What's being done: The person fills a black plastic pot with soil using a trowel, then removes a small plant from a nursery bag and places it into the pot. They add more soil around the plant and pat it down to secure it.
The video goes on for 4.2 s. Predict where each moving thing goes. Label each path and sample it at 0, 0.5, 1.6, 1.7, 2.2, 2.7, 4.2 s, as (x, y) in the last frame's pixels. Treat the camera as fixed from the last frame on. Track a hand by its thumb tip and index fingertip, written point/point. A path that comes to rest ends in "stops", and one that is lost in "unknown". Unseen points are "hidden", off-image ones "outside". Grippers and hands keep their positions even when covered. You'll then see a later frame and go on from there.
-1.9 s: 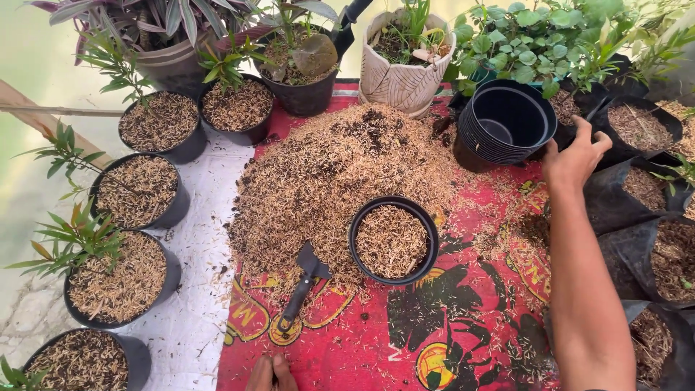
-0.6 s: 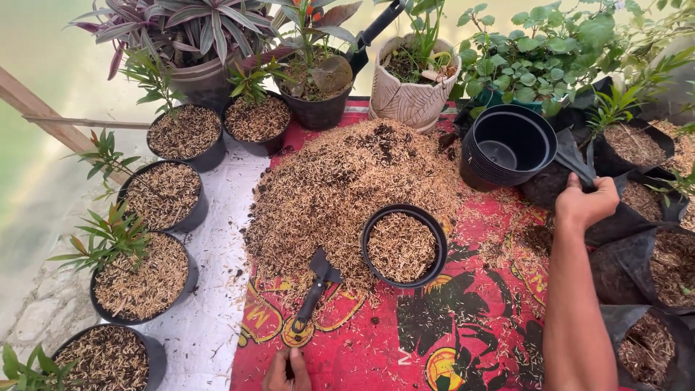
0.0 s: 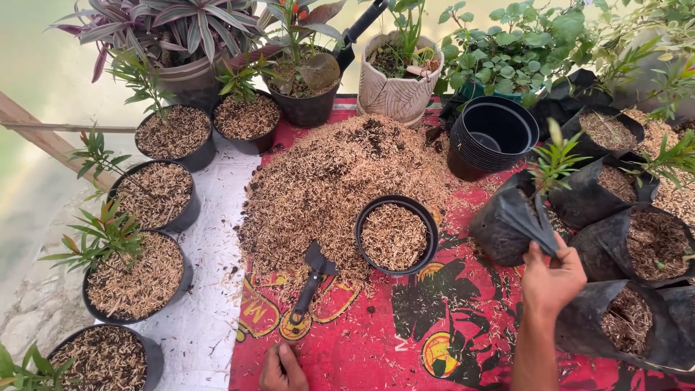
black plastic nursery bag: (510, 223) (487, 247) (483, 234) (482, 233) (487, 237) stops
small green seedling: (554, 166) (514, 222) (511, 204) (521, 199) (545, 200) (565, 202) (556, 120)
left hand: (283, 344)/(294, 345) (380, 333)/(388, 328) (502, 277)/(446, 222) (504, 275)/(445, 221) (498, 282)/(446, 225) (498, 282)/(447, 225) (452, 261)/(438, 278)
right hand: (532, 242)/(542, 250) (508, 287)/(515, 288) (492, 221)/(494, 221) (495, 220)/(497, 220) (512, 219)/(513, 218) (526, 218)/(528, 219) (509, 140)/(515, 154)

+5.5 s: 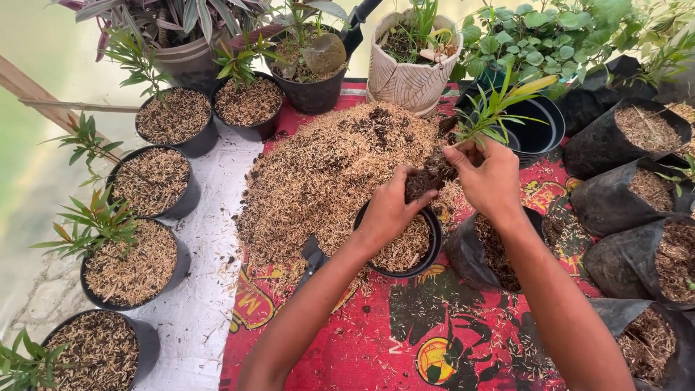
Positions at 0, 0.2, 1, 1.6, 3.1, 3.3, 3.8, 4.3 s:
small green seedling: (481, 123) (483, 123) (491, 117) (477, 120) (514, 114) (510, 115) (512, 113) (527, 110)
left hand: (439, 197)/(421, 177) (425, 186)/(414, 170) (411, 164)/(416, 161) (425, 180)/(423, 155) (409, 181)/(415, 159) (419, 185)/(420, 167) (425, 188)/(423, 167) (424, 191)/(424, 184)
right hand: (444, 149)/(456, 158) (444, 147)/(454, 155) (459, 138)/(467, 145) (445, 144)/(454, 153) (471, 129)/(477, 138) (468, 129)/(473, 139) (470, 127)/(475, 137) (483, 123)/(486, 135)

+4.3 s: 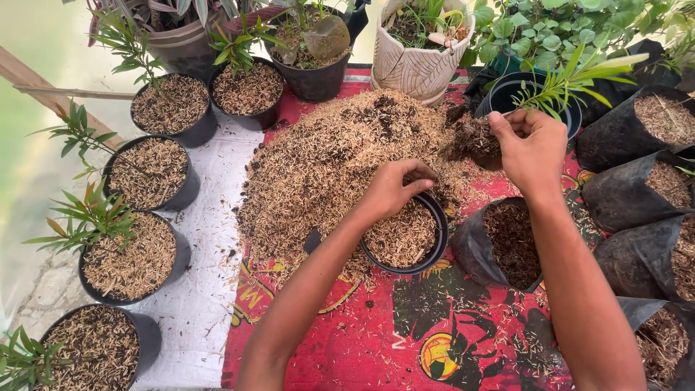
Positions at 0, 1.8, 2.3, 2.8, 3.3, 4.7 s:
small green seedling: (543, 100) (496, 135) (501, 147) (467, 170) (456, 172) (408, 205)
left hand: (430, 185)/(430, 177) outside/(291, 386) (418, 265)/(402, 234) (420, 270)/(391, 247) (428, 270)/(407, 236) (394, 271)/(382, 243)
right hand: (495, 113)/(498, 126) (457, 159)/(459, 158) (457, 176)/(456, 173) (431, 201)/(429, 200) (425, 200)/(426, 200) (404, 217)/(412, 221)

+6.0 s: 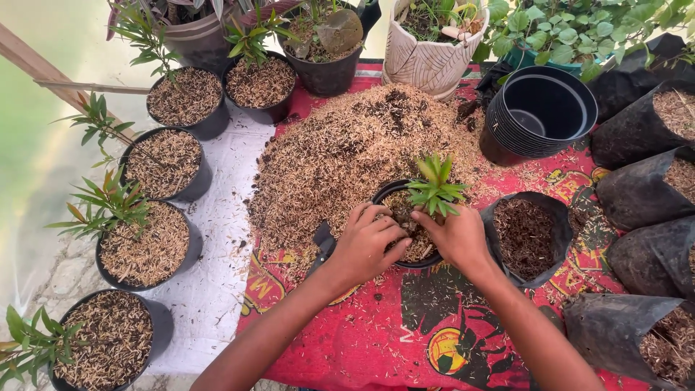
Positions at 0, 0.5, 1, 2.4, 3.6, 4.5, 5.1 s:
small green seedling: (434, 195) (424, 199) (416, 216) (423, 189) stops
black hand trowel: (323, 248) (323, 248) (323, 248) (323, 248) (316, 259) stops
left hand: (407, 241)/(402, 235) (397, 230)/(397, 215) (404, 233)/(400, 218) (448, 282)/(438, 250) (322, 259)/(320, 261) (329, 271)/(320, 272) (316, 275)/(307, 276)
right hand: (412, 215)/(439, 230) (408, 222)/(431, 232) (418, 225)/(420, 224) (412, 220)/(416, 217) (413, 222)/(419, 225) stops

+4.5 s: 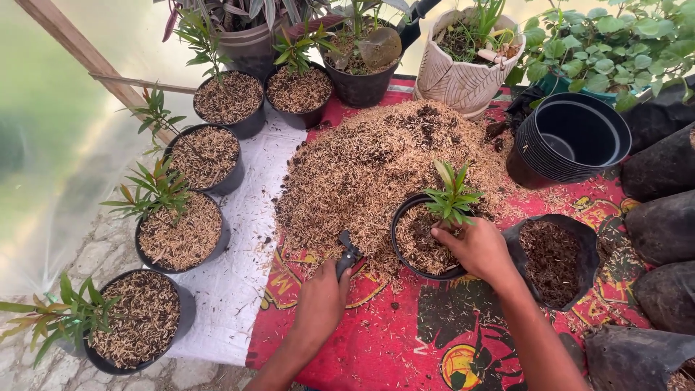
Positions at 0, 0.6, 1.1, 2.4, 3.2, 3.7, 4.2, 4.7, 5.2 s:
black hand trowel: (346, 256) (344, 250) (391, 236) (380, 251) (266, 275) (312, 243) (339, 247) (386, 230) (377, 239)
left hand: (348, 273)/(339, 273) (338, 274)/(329, 275) (378, 266)/(372, 247) (355, 287)/(348, 261) (256, 299)/(247, 287) (305, 257)/(299, 250) (329, 264)/(323, 249) (374, 256)/(367, 232) (359, 266)/(351, 244)

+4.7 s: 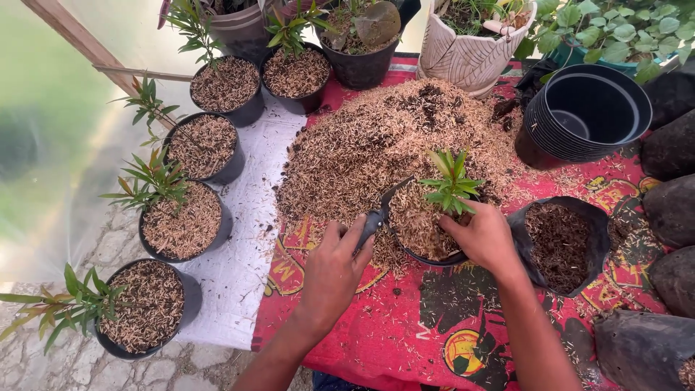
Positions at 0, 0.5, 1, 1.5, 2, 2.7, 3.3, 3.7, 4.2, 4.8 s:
black hand trowel: (378, 216) (366, 226) (372, 243) (352, 243) (326, 261) (404, 305) (373, 256) (398, 287) (503, 271) (505, 234)
left hand: (372, 242)/(365, 218) (356, 253)/(347, 231) (361, 274)/(351, 247) (340, 278)/(327, 254) (318, 308)/(319, 300) (368, 346)/(351, 368) (350, 327)/(355, 328) (321, 308)/(322, 309) (371, 283)/(373, 271) (429, 269)/(427, 247)
right hand: (442, 218)/(441, 207) (442, 216)/(445, 219) (444, 217)/(439, 212) (455, 222)/(463, 224) (429, 275)/(426, 262) (422, 329)/(421, 331) (377, 270)/(385, 278) (412, 307)/(416, 311) (514, 298)/(532, 295) (508, 262)/(523, 239)

